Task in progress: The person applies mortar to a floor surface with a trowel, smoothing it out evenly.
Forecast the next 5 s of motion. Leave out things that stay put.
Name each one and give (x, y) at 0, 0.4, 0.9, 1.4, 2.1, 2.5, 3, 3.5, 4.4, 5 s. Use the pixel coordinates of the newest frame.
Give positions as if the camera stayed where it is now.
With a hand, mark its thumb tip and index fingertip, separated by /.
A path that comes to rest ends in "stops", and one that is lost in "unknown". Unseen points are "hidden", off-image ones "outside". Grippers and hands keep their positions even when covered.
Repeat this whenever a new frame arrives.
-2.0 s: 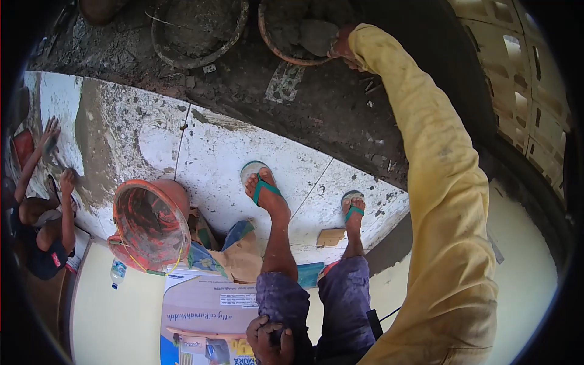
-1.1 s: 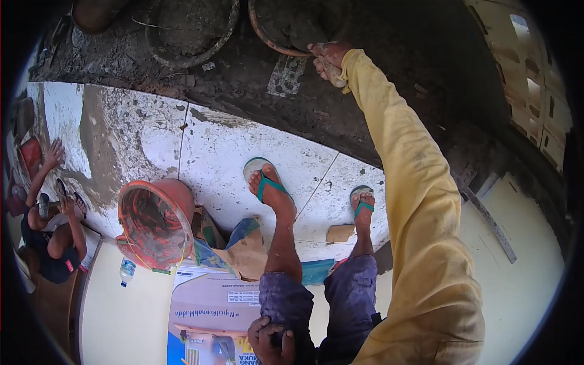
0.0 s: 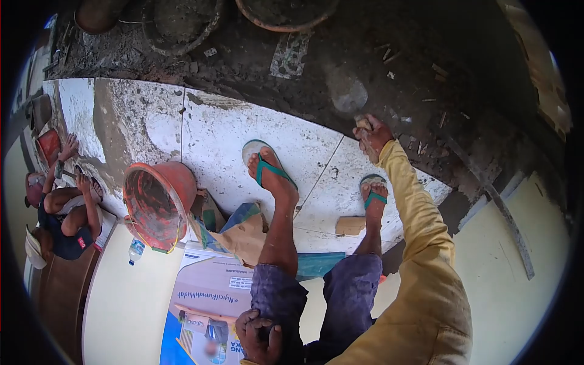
metal trowel with wooden handle: (351, 102) (324, 111) (315, 101) (318, 110) (349, 127) (349, 114) outside (277, 16) (361, 142) (371, 146)
left hand: (275, 327)/(267, 322) (282, 327)/(274, 324) (274, 327)/(267, 324) (274, 326)/(267, 323) (289, 327)/(282, 324) (280, 327)/(274, 323) (261, 327)/(253, 322) (260, 327)/(252, 323) (290, 326)/(283, 322) (291, 327)/(283, 323)
right hand: (355, 130)/(358, 117) (331, 135)/(334, 115) (324, 95)/(332, 106) (323, 109)/(328, 114) (358, 122)/(364, 135) (378, 128)/(374, 122) (309, 18)/(325, 7) (277, 26)/(285, 32) (373, 159)/(373, 149) (383, 171)/(381, 161)

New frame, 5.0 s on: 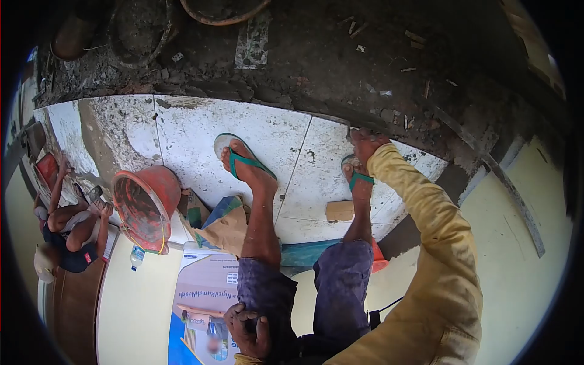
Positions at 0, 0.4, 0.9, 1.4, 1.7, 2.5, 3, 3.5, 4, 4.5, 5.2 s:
metal trowel with wooden handle: (341, 123) (337, 99) (321, 116) (328, 120) (336, 123) (303, 106) (299, 114) (313, 130) (344, 123) (355, 129) (312, 56)
left hand: (262, 319)/(254, 315) (261, 318)/(253, 314) (261, 318)/(254, 314) (268, 320)/(258, 316) (269, 319)/(260, 315) (263, 320)/(253, 315) (262, 320)/(251, 316) (264, 319)/(253, 316) (264, 319)/(255, 316) (266, 320)/(257, 317) (247, 321)/(239, 316)
right hand: (358, 148)/(356, 137) (348, 110)/(348, 99) (340, 137)/(336, 122) (348, 148)/(340, 134) (354, 154)/(348, 138) (315, 122)/(317, 110) (316, 144)/(310, 127) (339, 161)/(337, 141) (358, 146)/(354, 134) (372, 159)/(367, 141) (328, 101)/(336, 76)

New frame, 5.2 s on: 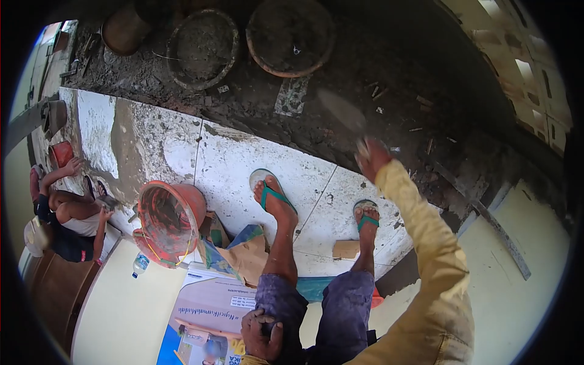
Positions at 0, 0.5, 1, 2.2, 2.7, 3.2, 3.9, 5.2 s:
metal trowel with wooden handle: (349, 120) (297, 39) (301, 50) (305, 43) (301, 53) (311, 57) (304, 58) (305, 52)
left hand: (278, 325)/(271, 321) (255, 320)/(248, 315) (247, 318)/(237, 312) (207, 271)/(202, 270) (217, 280)/(208, 278) (224, 290)/(214, 287) (225, 294)/(215, 291) (223, 297)/(214, 294)
right hand: (358, 156)/(365, 138) (303, 53)/(307, 48) (306, 73)/(309, 68) (307, 66)/(311, 58) (323, 75)/(323, 67) (332, 84)/(328, 68) (326, 89)/(323, 68) (299, 75)/(312, 63)

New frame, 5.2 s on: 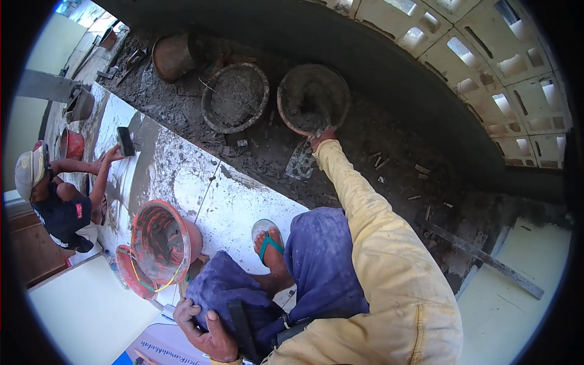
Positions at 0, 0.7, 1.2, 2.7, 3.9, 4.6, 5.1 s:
metal trowel with wooden handle: (321, 117) (308, 105) (310, 106) (312, 114) (304, 99) (321, 99) (321, 108)
right hand: (314, 137)/(326, 127) (303, 111)/(304, 115) (308, 114)/(309, 118) (314, 118)/(312, 122) (297, 104)/(298, 105) (313, 117)/(320, 108) (327, 125)/(331, 121)

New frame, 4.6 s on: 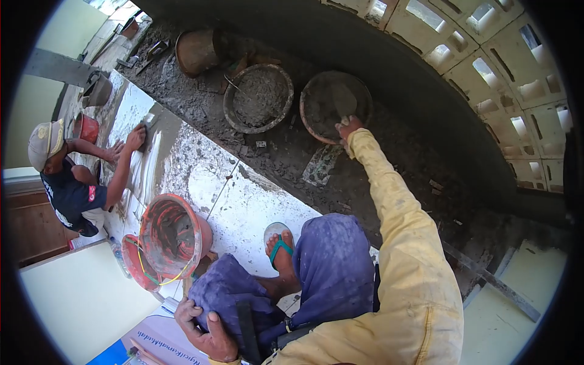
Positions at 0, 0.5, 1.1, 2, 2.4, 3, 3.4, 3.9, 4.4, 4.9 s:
metal trowel with wooden handle: (345, 108) (344, 117) (348, 119) (327, 137) (303, 166) (290, 162) (295, 166) (257, 194) (291, 256) (419, 282)
left hand: (213, 314)/(199, 310) (213, 312)/(200, 308) (210, 316)/(198, 312) (214, 314)/(199, 313) (211, 317)/(198, 318) (206, 309)/(194, 311) (216, 283)/(204, 273) (239, 338)/(229, 328) (268, 357)/(256, 343) outside
right hand: (336, 125)/(343, 117) (350, 134)/(353, 130) (346, 132)/(347, 136) (334, 164)/(331, 157) (308, 184)/(305, 181) (295, 179)/(293, 176) (304, 194)/(304, 182) (278, 251)/(275, 223) (304, 307)/(305, 275) (420, 309)/(418, 295)

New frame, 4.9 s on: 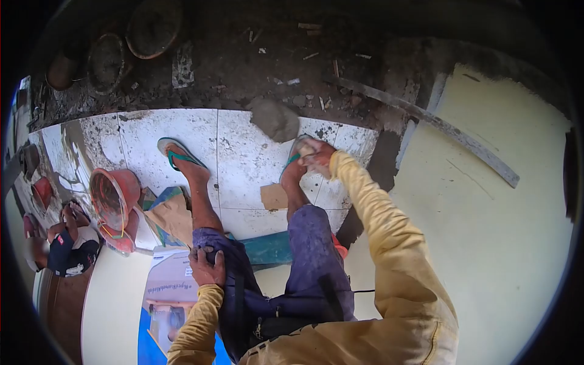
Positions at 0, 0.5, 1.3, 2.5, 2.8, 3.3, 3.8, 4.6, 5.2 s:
metal trowel with wooden handle: (285, 130) (349, 85) (330, 112) (339, 114) (311, 110) (318, 115) (330, 110) (289, 95) (284, 82)
left hand: (217, 254)/(208, 252) (253, 260)/(243, 257) stops
right hand: (300, 160)/(296, 144) (354, 114)/(358, 97) (339, 119)/(340, 114) (344, 110)/(346, 113) (314, 106)/(319, 109) (322, 114)/(331, 118) (337, 114)/(334, 103) (302, 103)/(304, 96) (304, 94)/(305, 84)

